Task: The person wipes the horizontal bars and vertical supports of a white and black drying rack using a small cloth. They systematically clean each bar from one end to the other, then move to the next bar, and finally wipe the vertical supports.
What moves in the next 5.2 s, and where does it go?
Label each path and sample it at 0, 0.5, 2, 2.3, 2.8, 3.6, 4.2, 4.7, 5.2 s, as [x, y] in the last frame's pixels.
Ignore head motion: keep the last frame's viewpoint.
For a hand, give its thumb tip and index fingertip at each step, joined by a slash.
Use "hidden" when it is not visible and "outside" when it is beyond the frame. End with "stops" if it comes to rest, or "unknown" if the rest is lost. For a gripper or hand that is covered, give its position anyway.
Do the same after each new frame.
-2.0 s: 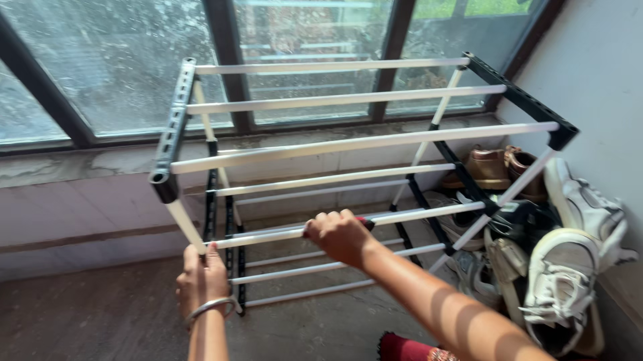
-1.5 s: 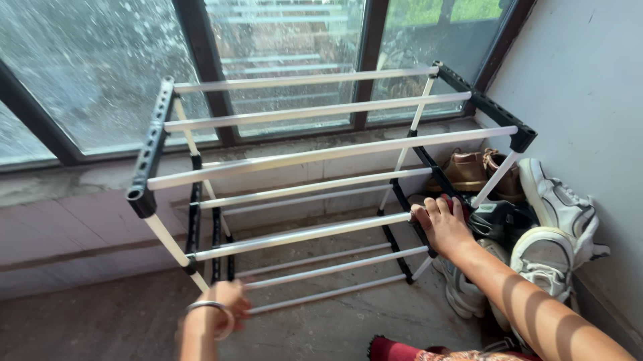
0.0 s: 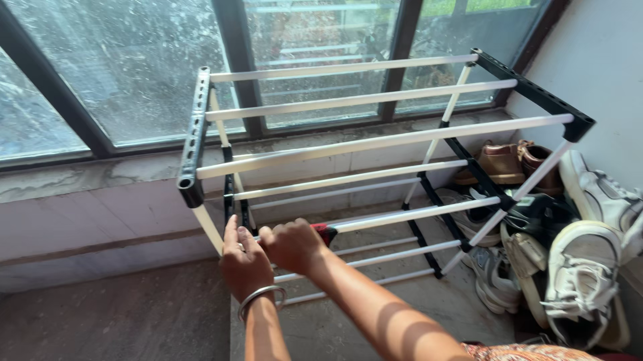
small red and dark green cloth: [315, 236] [414, 215] [381, 221] [440, 212] [401, 221] [456, 210] [378, 227] [385, 224] [425, 213]
left hand: [240, 228]/[234, 215] [233, 230]/[230, 217] [263, 245]/[262, 233] [281, 237]/[274, 237] [359, 250]/[357, 215] [293, 249]/[312, 220] [292, 252]/[312, 223] stops
right hand: [264, 242]/[274, 241] [365, 230]/[380, 221] [363, 237]/[334, 219] [445, 224]/[418, 202] [388, 225]/[381, 211] [464, 205]/[461, 199] [375, 234]/[370, 223] [354, 237]/[347, 213] [406, 225]/[396, 215]

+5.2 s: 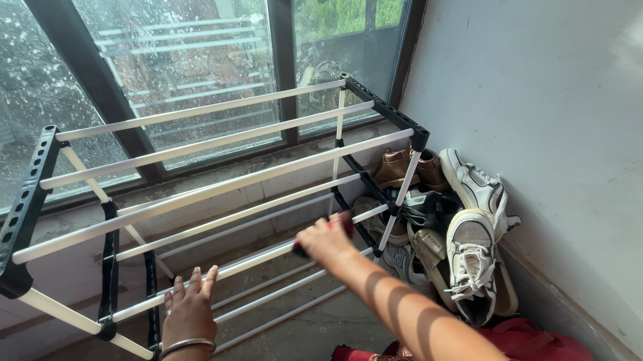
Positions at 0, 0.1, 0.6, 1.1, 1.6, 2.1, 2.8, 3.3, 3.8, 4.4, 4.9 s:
small red and dark green cloth: [330, 231] [346, 226] [365, 222] [289, 252] [307, 242] [367, 220] [367, 217] [334, 235] [251, 269] [192, 291] [178, 310]
left hand: [197, 305]/[217, 266] [197, 306]/[217, 267] [198, 313]/[218, 267] [205, 300]/[200, 264] [209, 301]/[196, 271] [203, 292]/[194, 277] [143, 338]/outside [120, 328]/[119, 341] [121, 326]/[109, 330] [120, 326]/[111, 321] [115, 317]/[117, 326]
right hand: [313, 246]/[304, 238] [337, 237]/[325, 231] [355, 226]/[345, 216] [264, 269]/[259, 246] [293, 255]/[278, 240] [367, 215]/[362, 210] [363, 215]/[360, 209] [310, 245]/[308, 231] [220, 286]/[215, 267] [137, 321]/[138, 298] [124, 321]/[148, 316]

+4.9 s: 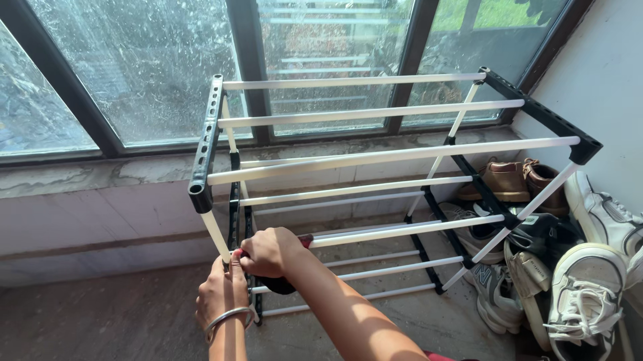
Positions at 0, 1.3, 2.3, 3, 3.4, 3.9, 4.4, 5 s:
small red and dark green cloth: [281, 263] [490, 223] [289, 252] [381, 246] [460, 233] [490, 226] [422, 235] [289, 252]
left hand: [236, 253]/[231, 261] [227, 252]/[220, 260] [235, 256]/[231, 265] [235, 255]/[223, 261] [228, 258]/[217, 257] [225, 257]/[216, 255] [230, 255]/[219, 259] [230, 258]/[228, 262]
right hand: [240, 259]/[256, 261] [449, 231]/[451, 225] [229, 267]/[251, 253] [341, 253]/[351, 242] [420, 243]/[427, 230] [461, 237]/[467, 221] [385, 256]/[386, 234] [246, 274]/[251, 249]

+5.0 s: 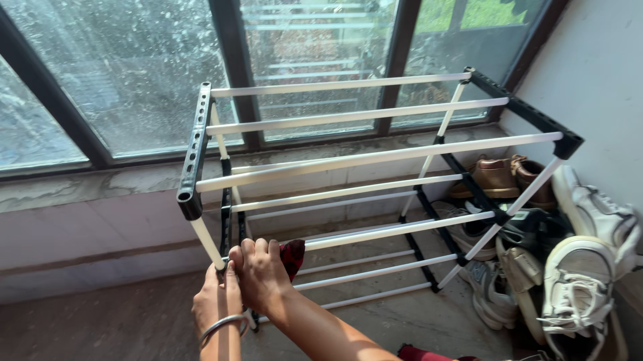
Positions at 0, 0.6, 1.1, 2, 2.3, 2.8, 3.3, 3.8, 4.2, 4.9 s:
small red and dark green cloth: [286, 257] [313, 251] [374, 245] [478, 222] [483, 220] [359, 242] [391, 234] [425, 232] [375, 255] [356, 249]
left hand: [228, 265]/[226, 269] [234, 264]/[222, 262] [231, 266]/[221, 268] [224, 266]/[213, 267] [224, 264]/[219, 273] [224, 268]/[216, 287] [294, 266]/[303, 225] [322, 274]/[328, 231] [360, 241]/[360, 235] [375, 248]/[376, 226]
right hand: [244, 281]/[249, 255] [259, 266]/[279, 252] [323, 257]/[345, 247] [442, 232]/[460, 224] [443, 232]/[459, 224] [315, 252]/[329, 243] [385, 252]/[352, 230] [428, 232]/[406, 218] [371, 240]/[361, 230] [388, 239]/[381, 228]

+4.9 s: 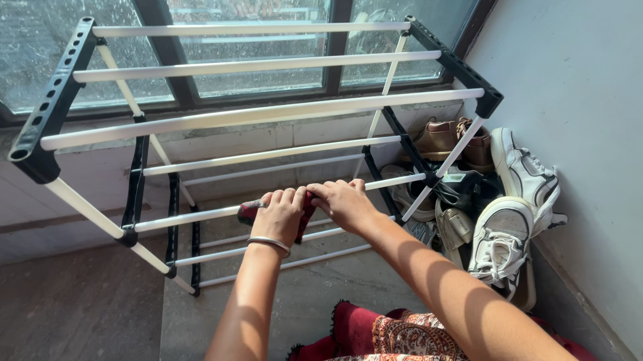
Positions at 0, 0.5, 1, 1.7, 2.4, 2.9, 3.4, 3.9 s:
small red and dark green cloth: [281, 213] [202, 223] [186, 226] [305, 199] [188, 223] [282, 208] [263, 207] [181, 223]
left hand: [301, 211]/[303, 187] [227, 221]/[217, 208] [198, 224]/[187, 213] [322, 199]/[324, 192] [207, 224]/[190, 213] [308, 207]/[296, 199] [276, 207]/[276, 196] [195, 223]/[179, 217]
right hand: [312, 200]/[307, 189] [332, 196]/[316, 187] [346, 197]/[343, 188] [347, 197]/[346, 192] [347, 196]/[353, 196] [346, 200]/[351, 197] [348, 196]/[353, 199] [344, 198]/[346, 198]

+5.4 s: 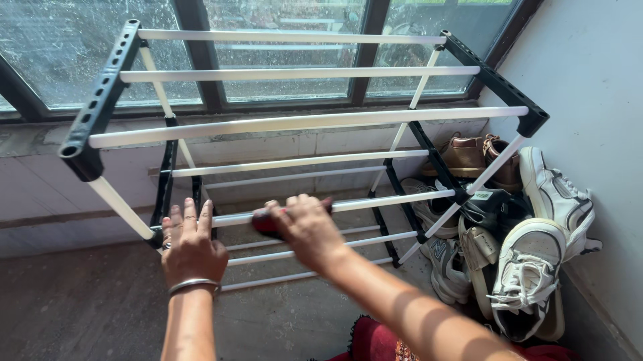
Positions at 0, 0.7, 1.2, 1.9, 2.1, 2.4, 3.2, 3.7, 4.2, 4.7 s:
small red and dark green cloth: [281, 218] [311, 227] [426, 206] [306, 216] [244, 225] [243, 223] [428, 209] [550, 205] [446, 162] [448, 165]
left hand: [203, 238]/[208, 199] [202, 225]/[204, 214] [228, 229]/[206, 224] [227, 233]/[207, 221] [211, 230]/[205, 212] [202, 226]/[200, 204] [201, 228]/[200, 220] [374, 217]/[362, 194] [425, 177]/[416, 193] [423, 176]/[413, 189]
right hand: [297, 229]/[273, 200] [300, 225]/[305, 210] [415, 204]/[420, 194] [300, 220]/[307, 210] [246, 229]/[247, 220] [239, 225]/[241, 218] [427, 204]/[422, 191] [580, 200]/[567, 187] [448, 172]/[439, 162] [461, 176]/[452, 172]

